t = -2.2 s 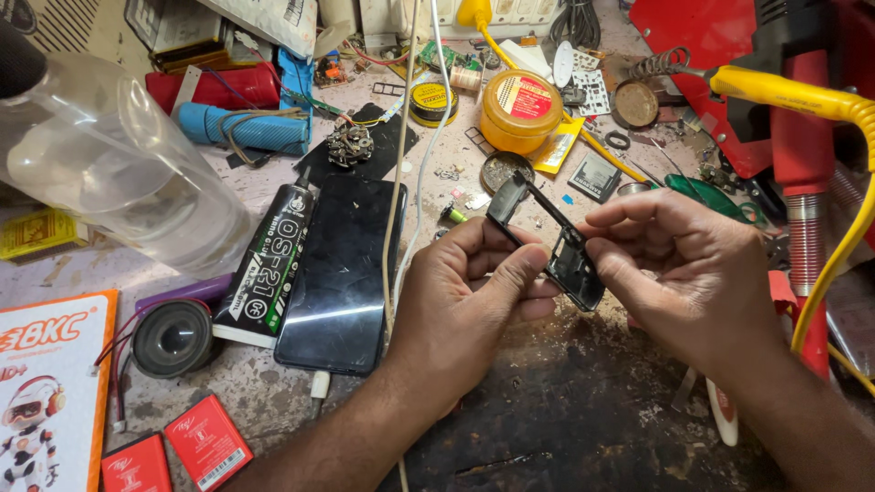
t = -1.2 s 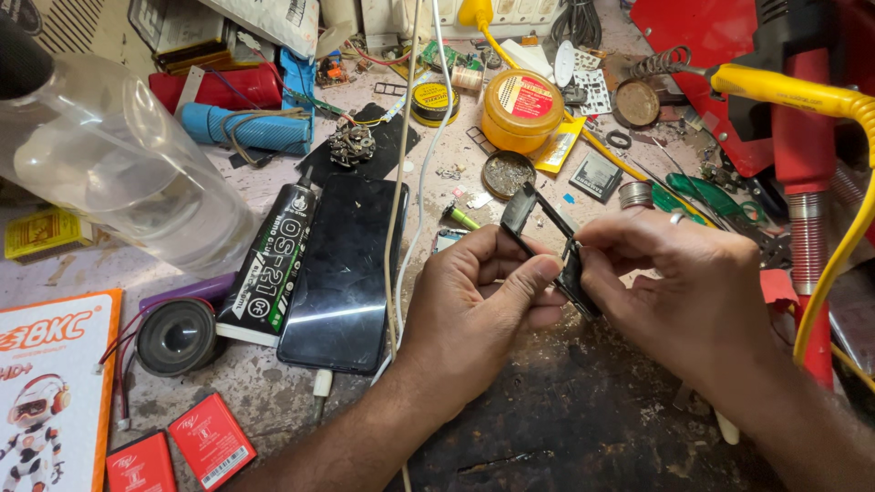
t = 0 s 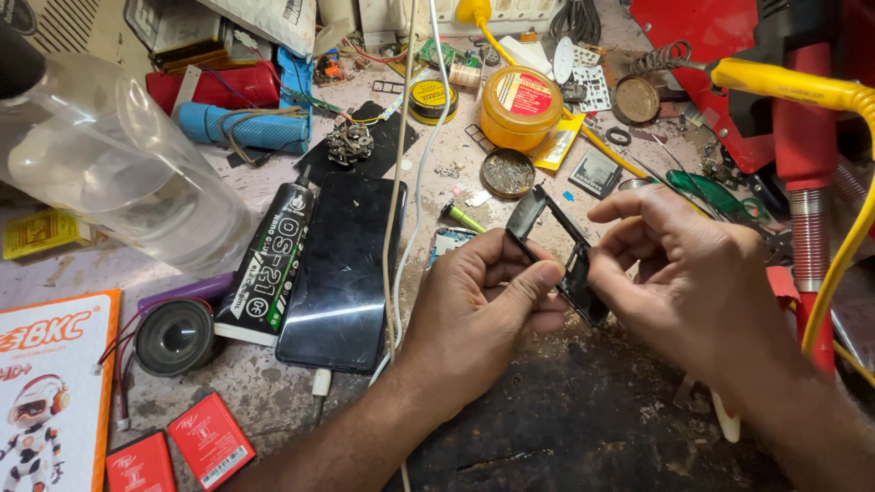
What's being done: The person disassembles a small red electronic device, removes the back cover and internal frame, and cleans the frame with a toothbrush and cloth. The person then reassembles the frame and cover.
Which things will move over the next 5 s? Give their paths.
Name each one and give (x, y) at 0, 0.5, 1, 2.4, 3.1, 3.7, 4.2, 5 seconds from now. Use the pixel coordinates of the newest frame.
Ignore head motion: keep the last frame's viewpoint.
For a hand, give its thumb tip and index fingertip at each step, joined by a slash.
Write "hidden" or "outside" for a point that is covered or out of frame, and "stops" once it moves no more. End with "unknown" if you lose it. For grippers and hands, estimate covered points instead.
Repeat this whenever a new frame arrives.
black phone inner frame: (556, 254) (541, 237) (541, 232) (529, 237) (553, 252) (546, 248) (545, 252) (546, 263)
left hand: (552, 270)/(553, 272) (527, 250)/(531, 243) (531, 242)/(533, 240) (499, 227)/(515, 216) (463, 233)/(421, 236) (445, 237)/(448, 221) (509, 276)/(505, 235) (507, 284)/(508, 266)
right hand: (599, 259)/(601, 214) (588, 272)/(588, 238) (561, 303)/(558, 262) (586, 220)/(540, 228) (600, 214)/(573, 221) (598, 214)/(574, 221) (593, 219)/(567, 224) (594, 233)/(567, 237)

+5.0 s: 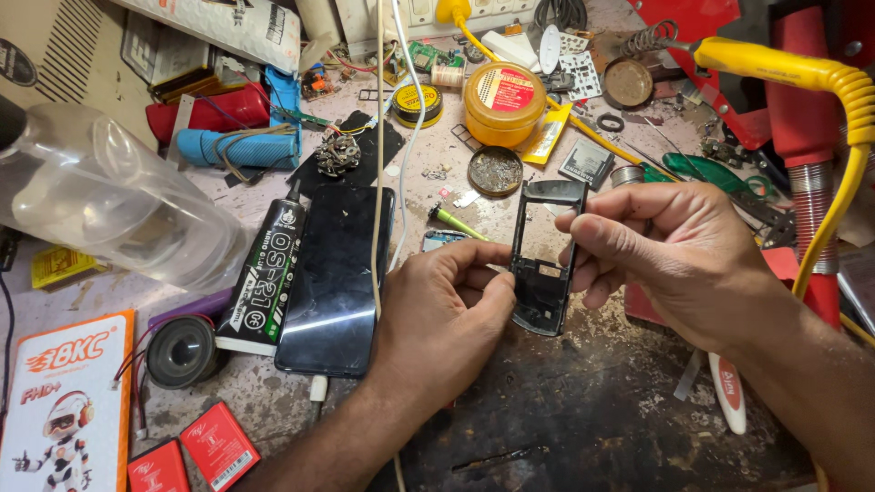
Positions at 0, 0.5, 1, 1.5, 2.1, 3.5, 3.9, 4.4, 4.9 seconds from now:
black phone inner frame: (547, 257) (553, 259) (562, 262) (560, 266) (561, 264) (562, 258) (553, 245) (569, 298) (577, 313)
white and orange toothbrush: (720, 369) (720, 369) (720, 369) (720, 369) (720, 369) (720, 369) (720, 369) (705, 310) (710, 305)
left hand: (508, 280)/(509, 262) (518, 285)/(529, 269) (530, 291)/(538, 278) (530, 295)/(536, 280) (531, 292)/(544, 278) (528, 289)/(536, 261) (507, 276)/(506, 241) (519, 304)/(532, 278) (523, 317)/(542, 297)
right hand: (592, 224)/(567, 229) (600, 223)/(573, 224) (610, 221)/(581, 226) (607, 226)/(586, 235) (609, 220)/(587, 226) (617, 222)/(597, 219) (613, 217)/(590, 215) (681, 210)/(684, 199) (694, 310)/(711, 251)

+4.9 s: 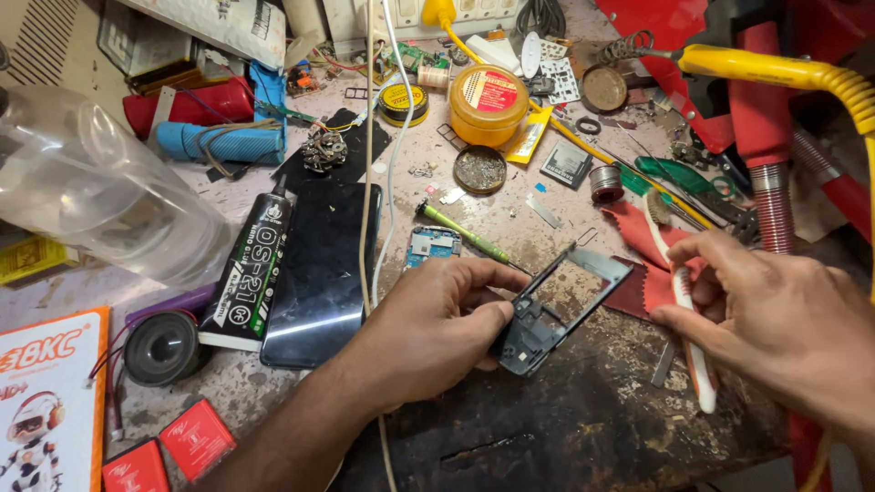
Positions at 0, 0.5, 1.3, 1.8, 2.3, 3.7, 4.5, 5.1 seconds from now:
black phone inner frame: (559, 310) (552, 349) (550, 353) (561, 362) (558, 337) (516, 254) stops
white and orange toothbrush: (684, 301) (661, 267) (671, 239) (642, 299) (689, 276) (669, 258) (671, 263) (653, 268)
red cleaning cloth: (656, 253) (620, 276) (666, 221) stops
left hand: (507, 314)/(524, 295) (490, 321)/(494, 300) (481, 327)/(509, 312) (500, 331)/(532, 320) (493, 312)/(514, 276) (467, 237)/(455, 200) (457, 246)/(457, 212) (478, 239)/(454, 208)
right hand: (668, 307)/(683, 251) (681, 282)/(647, 255) (679, 276)/(677, 246) (652, 305)/(639, 293) (692, 271)/(685, 267) (667, 257)/(658, 245) (672, 272)/(666, 255) (657, 274)/(648, 254)

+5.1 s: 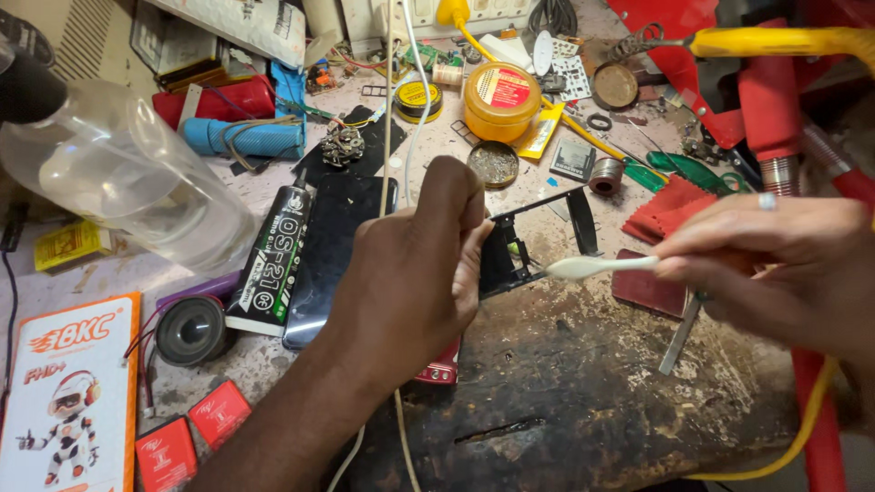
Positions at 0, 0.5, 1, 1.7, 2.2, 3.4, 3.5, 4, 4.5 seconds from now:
black phone inner frame: (533, 245) (517, 232) (549, 250) (574, 266) (575, 268) (569, 263) (570, 263) (582, 264) (578, 265)
white and orange toothbrush: (663, 262) (685, 241) (658, 220) (660, 232) stops
left hand: (490, 232)/(468, 201) (477, 220)/(458, 188) (487, 237)/(472, 215) (505, 260)/(495, 227) (507, 264)/(503, 226) (488, 314)/(421, 252) (485, 304)/(425, 257) (510, 268)/(512, 263) (510, 270)/(527, 266)
right hand: (667, 268)/(658, 249) (687, 233)/(675, 220) (644, 229)/(655, 207) (581, 304)/(557, 227) (588, 303)/(554, 233) (594, 283)/(545, 232) (595, 284)/(546, 233) (613, 287)/(555, 230) (608, 289)/(562, 221)

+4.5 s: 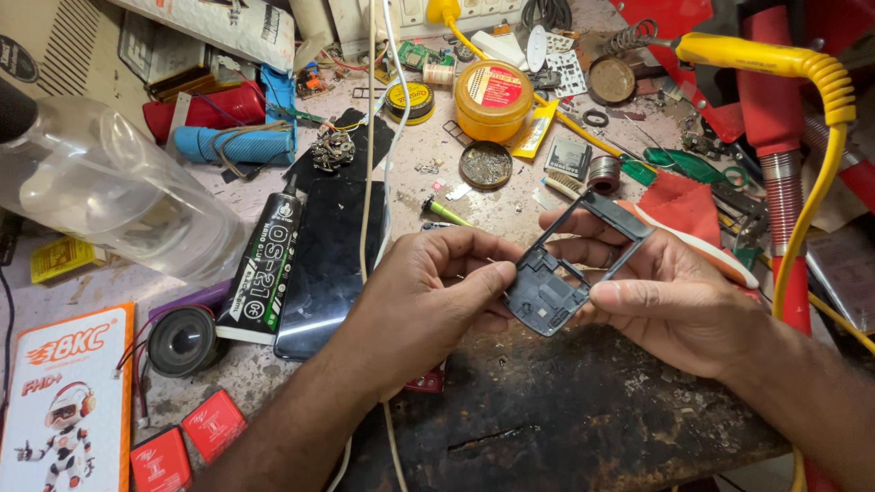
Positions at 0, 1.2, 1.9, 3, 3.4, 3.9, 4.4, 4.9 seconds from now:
black phone inner frame: (576, 264) (552, 249) (543, 241) (550, 264) (552, 267) (548, 251) (549, 239) (552, 240)
left hand: (507, 271)/(524, 266) (530, 273)/(530, 261) (528, 268)/(525, 254) (535, 288)/(533, 276) (535, 290)/(530, 276) (533, 275)/(530, 266) (538, 264)/(538, 256) (541, 263)/(539, 256)
right hand: (606, 288)/(560, 219) (554, 338)/(547, 307) (571, 322)/(556, 286) (564, 343)/(559, 320) (570, 348)/(563, 332) (608, 274)/(598, 256) (629, 249)/(602, 228) (632, 251)/(607, 227)

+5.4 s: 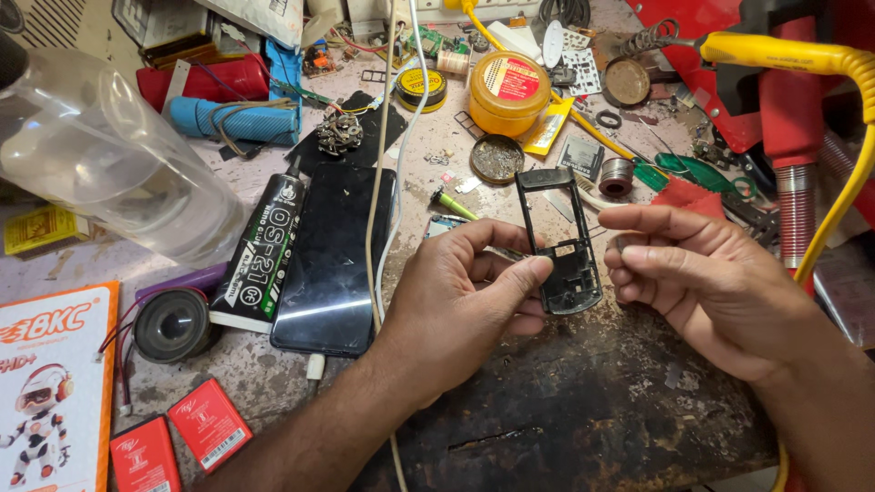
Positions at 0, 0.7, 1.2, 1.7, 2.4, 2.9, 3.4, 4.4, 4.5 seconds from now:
right hand: (641, 249)/(608, 221) (647, 251)/(619, 232) (619, 266)/(611, 248) (608, 272)/(610, 259) (613, 269)/(613, 247) (619, 263)/(616, 241) (608, 274)/(601, 246) (603, 270)/(597, 253) (609, 269)/(604, 252)

